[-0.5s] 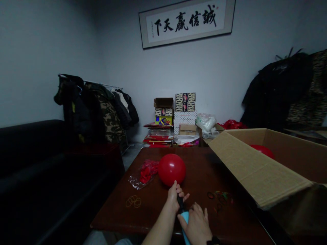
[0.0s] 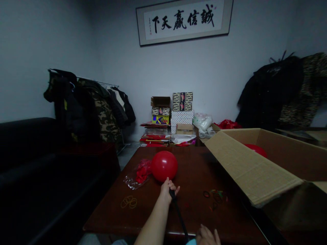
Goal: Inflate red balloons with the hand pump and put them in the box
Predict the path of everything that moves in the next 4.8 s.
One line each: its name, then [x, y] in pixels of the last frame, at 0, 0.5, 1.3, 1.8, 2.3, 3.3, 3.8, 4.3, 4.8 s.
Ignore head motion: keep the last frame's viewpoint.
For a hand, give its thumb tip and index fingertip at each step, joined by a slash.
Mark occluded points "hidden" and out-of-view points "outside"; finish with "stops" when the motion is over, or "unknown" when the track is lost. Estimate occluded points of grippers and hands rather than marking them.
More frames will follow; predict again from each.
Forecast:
red balloon: [165, 166] [164, 168] [164, 167] [163, 165] [163, 168] [166, 171] [163, 170] [162, 171] [160, 171]
blue and black hand pump: [185, 230] [186, 227] [182, 219] [184, 228] [184, 228] [182, 220] [183, 227] [185, 226] [176, 218]
left hand: [169, 177]/[169, 183] [170, 176]/[171, 183] [171, 173]/[170, 180] [168, 172]/[167, 178] [168, 177]/[168, 185] [172, 182]/[174, 190] [170, 180]/[171, 187] [168, 180]/[169, 187] [167, 180]/[168, 189]

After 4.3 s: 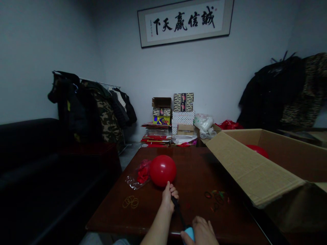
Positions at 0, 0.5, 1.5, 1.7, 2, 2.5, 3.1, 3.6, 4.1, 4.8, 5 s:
blue and black hand pump: [186, 227] [178, 218] [186, 228] [187, 228] [182, 219] [180, 213] [184, 226] [182, 230] [176, 229] [177, 231] [178, 235]
left hand: [169, 180]/[170, 187] [168, 180]/[169, 189] [169, 176]/[169, 181] [168, 174]/[169, 180] [169, 174]/[170, 180] [171, 170]/[172, 178] [167, 170]/[167, 176] [167, 182]/[167, 189] [166, 186]/[167, 195] stops
right hand: [184, 232]/[191, 224] [174, 207]/[181, 206] unknown

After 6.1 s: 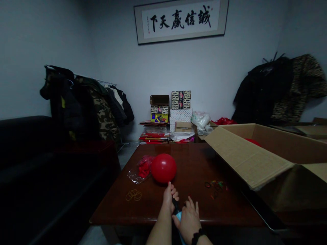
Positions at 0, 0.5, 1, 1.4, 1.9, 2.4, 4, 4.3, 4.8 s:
blue and black hand pump: [178, 216] [182, 225] [178, 213] [178, 212] [182, 223] [182, 224] [181, 221] [176, 210] [179, 221]

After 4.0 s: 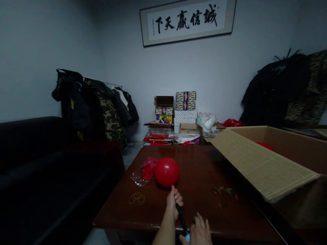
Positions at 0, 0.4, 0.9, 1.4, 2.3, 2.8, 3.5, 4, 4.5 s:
red balloon: [167, 172] [166, 172] [169, 172] [170, 173] [174, 168] [167, 166] [175, 174] [165, 174] [170, 174]
blue and black hand pump: [185, 230] [181, 217] [184, 229] [193, 233] [191, 222] [192, 228] [189, 219] [188, 233] [190, 231]
left hand: [173, 184]/[175, 194] [173, 183]/[175, 193] [174, 184]/[176, 193] [180, 181]/[181, 191] [178, 173]/[178, 183] [172, 167]/[172, 176] [180, 175]/[180, 184] [172, 178]/[173, 186] [176, 179]/[176, 189]

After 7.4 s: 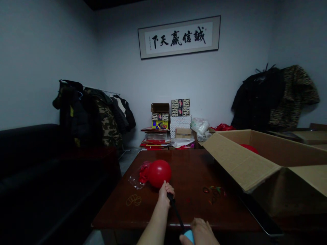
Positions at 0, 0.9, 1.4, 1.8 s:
blue and black hand pump: [183, 227] [182, 229] [183, 226] [177, 216]

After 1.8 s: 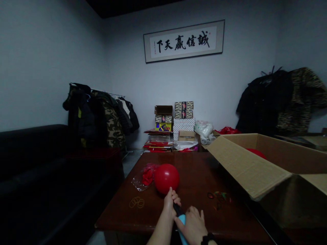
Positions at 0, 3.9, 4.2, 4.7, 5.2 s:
blue and black hand pump: [181, 221] [183, 222] [183, 231] [187, 235] [187, 232]
right hand: [178, 215]/[185, 214] [180, 218]/[186, 216] [183, 234]/[189, 228] unknown

